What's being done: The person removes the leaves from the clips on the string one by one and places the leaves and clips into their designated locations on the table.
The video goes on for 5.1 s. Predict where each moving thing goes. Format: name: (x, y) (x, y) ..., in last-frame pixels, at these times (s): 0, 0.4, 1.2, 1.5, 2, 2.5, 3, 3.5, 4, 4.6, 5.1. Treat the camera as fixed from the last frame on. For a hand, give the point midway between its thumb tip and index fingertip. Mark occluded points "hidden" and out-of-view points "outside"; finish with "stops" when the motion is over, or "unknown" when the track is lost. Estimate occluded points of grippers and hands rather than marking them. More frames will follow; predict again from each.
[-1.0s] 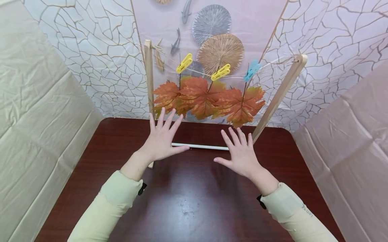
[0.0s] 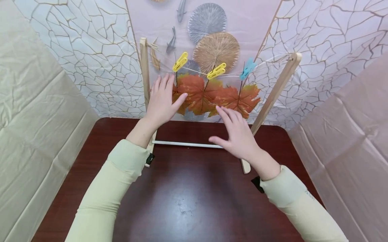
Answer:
orange maple leaf: (178, 102) (178, 102) (178, 108) (176, 109) (171, 113) (164, 115) (149, 121) (135, 141) (122, 169) (120, 183) (122, 185)
yellow clothespin: (180, 62) (180, 62) (180, 64) (180, 63) (185, 55) (192, 52) (205, 53) (231, 78) (258, 126) (261, 169) (263, 178)
left hand: (184, 85) (184, 80) (181, 81) (180, 81) (177, 84) (170, 87) (156, 96) (142, 116) (140, 145) (143, 169) (144, 171)
right hand: (215, 122) (203, 71) (185, 58) (186, 60) (193, 51) (200, 48) (215, 50) (240, 77) (264, 127) (267, 170) (270, 179)

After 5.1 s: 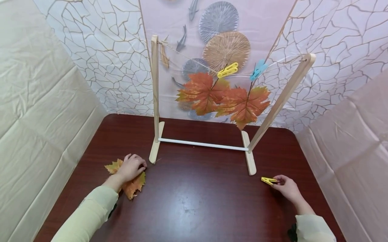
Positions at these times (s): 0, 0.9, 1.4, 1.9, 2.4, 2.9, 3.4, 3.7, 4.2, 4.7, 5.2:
orange maple leaf: (129, 181) (134, 191) stops
orange maple leaf: (203, 93) (203, 93) (203, 93) (203, 93) (211, 99) (213, 102) (208, 104) (204, 106) (198, 110) (185, 117) (168, 128)
yellow clothespin: (228, 71) (228, 71) (228, 71) (228, 71) (228, 72) (228, 73) (231, 70) (236, 67) (246, 64) (258, 65) (284, 85)
left hand: (150, 168) (159, 144) (182, 110) (202, 86) (220, 81) (223, 83) (219, 86) (215, 88) (208, 93) (196, 99) (180, 112)
right hand: (276, 182) (274, 144) (264, 101) (244, 68) (232, 67) (231, 69) (235, 66) (241, 63) (250, 59) (262, 61) (285, 83)

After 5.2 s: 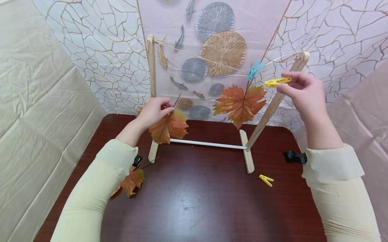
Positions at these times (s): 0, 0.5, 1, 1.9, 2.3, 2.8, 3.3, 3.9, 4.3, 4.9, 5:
orange maple leaf: (167, 125) (152, 143) (132, 163) (126, 172) (125, 173) (126, 174) (116, 173) stops
yellow clothespin: (277, 82) (289, 115) (289, 140) (280, 167) (276, 172) (273, 175) stops
left hand: (178, 111) (169, 130) (151, 146) (145, 154) (147, 154) (148, 153) (161, 132) (198, 107) (219, 91) (238, 80) (241, 79)
right hand: (280, 82) (292, 115) (293, 142) (284, 169) (281, 174) (281, 172) (284, 141) (284, 96) (280, 70) (267, 59) (265, 60)

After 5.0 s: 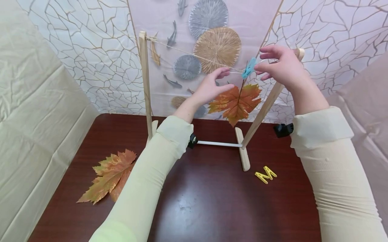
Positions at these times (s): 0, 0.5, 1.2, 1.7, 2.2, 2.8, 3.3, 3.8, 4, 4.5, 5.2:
orange maple leaf: (236, 102) (237, 103) (236, 108) (229, 111) (225, 112) (218, 114) (208, 121) (197, 127) (193, 128) (180, 128) (168, 139)
blue clothespin: (249, 68) (249, 69) (248, 70) (253, 59) (263, 49) (265, 56) (278, 73) (278, 91) (279, 94) (286, 100) (291, 119)
left hand: (236, 77) (249, 79) (244, 79) (239, 83) (235, 85) (228, 84) (219, 91) (210, 101) (206, 105) (200, 112) (187, 116)
right hand: (260, 57) (254, 62) (253, 63) (260, 53) (272, 42) (273, 52) (280, 73) (280, 93) (280, 96) (287, 101) (293, 121)

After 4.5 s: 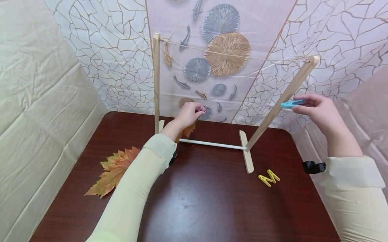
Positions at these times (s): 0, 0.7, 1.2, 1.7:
orange maple leaf: (187, 128) (175, 139) (156, 147) (141, 155)
blue clothespin: (292, 104) (297, 123) (296, 147) hidden
left hand: (209, 113) (195, 116) (180, 122) (164, 131)
right hand: (294, 104) (299, 125) (296, 148) unknown

